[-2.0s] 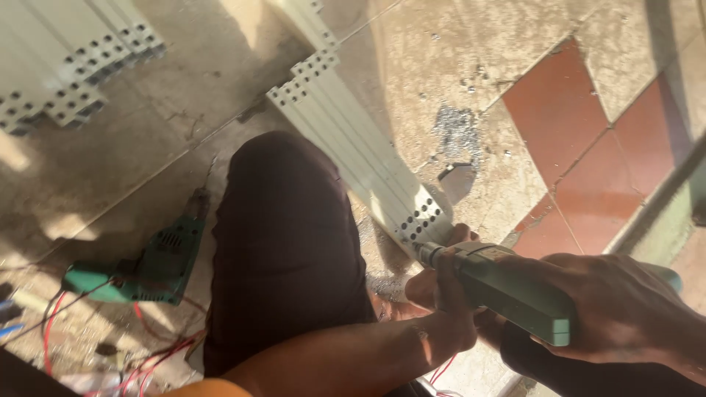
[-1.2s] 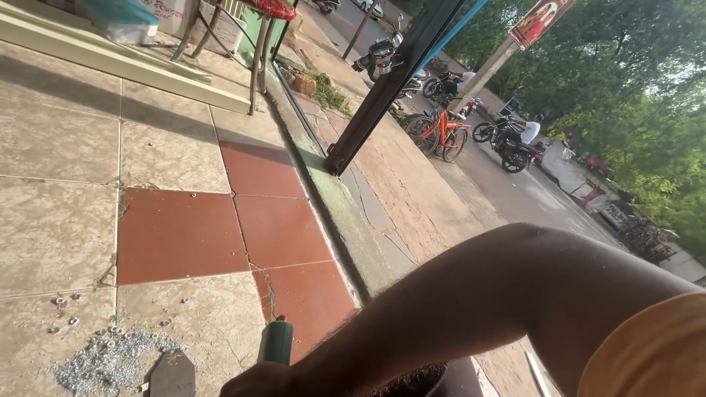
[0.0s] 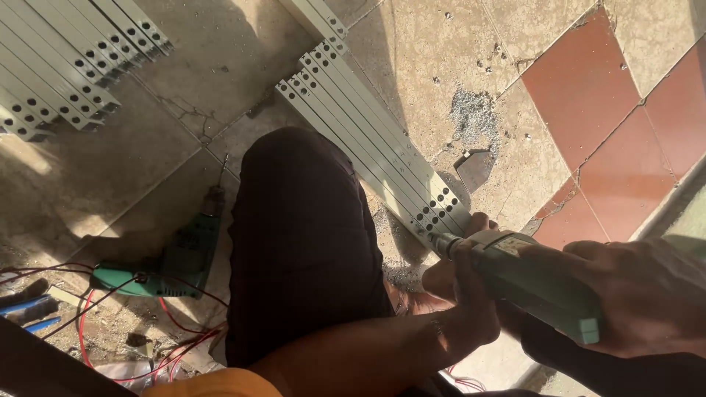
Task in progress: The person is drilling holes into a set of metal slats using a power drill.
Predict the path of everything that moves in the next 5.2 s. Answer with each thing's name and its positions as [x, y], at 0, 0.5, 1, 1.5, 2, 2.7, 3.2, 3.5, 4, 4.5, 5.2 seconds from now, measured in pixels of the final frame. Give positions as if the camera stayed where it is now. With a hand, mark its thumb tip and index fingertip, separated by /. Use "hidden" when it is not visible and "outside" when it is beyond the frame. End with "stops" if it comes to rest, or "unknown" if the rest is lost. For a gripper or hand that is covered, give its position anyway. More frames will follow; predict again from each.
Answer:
green power drill with a label: [527, 280] [517, 279] [518, 287] [505, 282] [508, 266] [526, 256] [526, 275] [519, 284] [504, 277] [513, 253] [526, 274]
left hand: [452, 245]/[486, 232] [454, 245]/[491, 247] [458, 248]/[493, 239] [446, 248]/[486, 236] [453, 235]/[488, 242] [464, 231]/[494, 241] [468, 239]/[494, 243] [455, 247]/[495, 240] [449, 242]/[488, 231] [453, 230]/[487, 240] [466, 237]/[499, 248]
right hand: [550, 331]/[516, 257] [552, 326]/[508, 253] [545, 340]/[520, 262] [519, 328]/[500, 254] [521, 308]/[505, 261] [571, 302]/[530, 231] [565, 320]/[539, 241] [535, 332]/[523, 255] [518, 322]/[502, 249] [551, 297]/[506, 229] [564, 320]/[530, 245]

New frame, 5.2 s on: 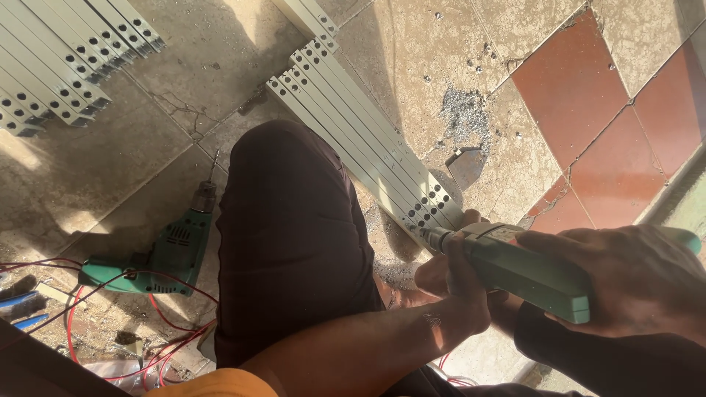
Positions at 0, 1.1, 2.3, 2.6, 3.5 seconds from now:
green power drill with a label: [516, 269] [485, 246] [509, 262] [501, 266] [524, 260]
left hand: [456, 234]/[490, 244] [430, 232]/[469, 232] [449, 228]/[481, 240] [439, 234]/[476, 237] [461, 224]/[494, 235]
right hand: [553, 315]/[519, 240] [518, 290]/[486, 228] [538, 309]/[514, 229] [533, 310]/[509, 240] [566, 309]/[532, 234]

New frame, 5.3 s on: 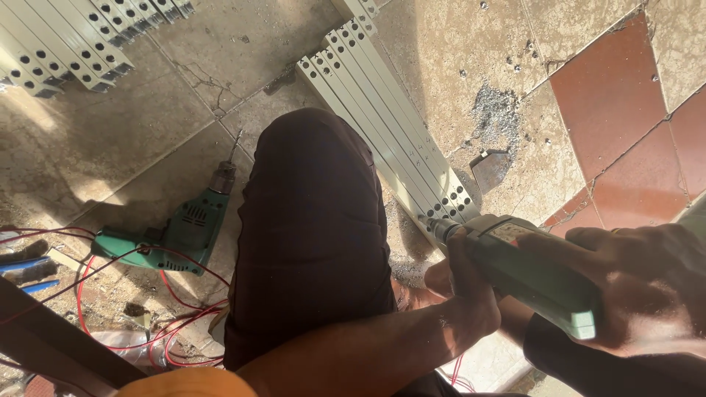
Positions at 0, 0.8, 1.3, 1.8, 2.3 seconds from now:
green power drill with a label: [523, 267] [519, 259] [529, 245] [527, 261] [505, 266]
left hand: [457, 233]/[488, 238] [448, 230]/[485, 233] [459, 222]/[488, 232] [465, 226]/[496, 237] [446, 230]/[466, 242]
right hand: [514, 322]/[506, 244] [525, 316]/[476, 246] [571, 294]/[528, 215] [564, 301]/[536, 237] [530, 307]/[513, 232]

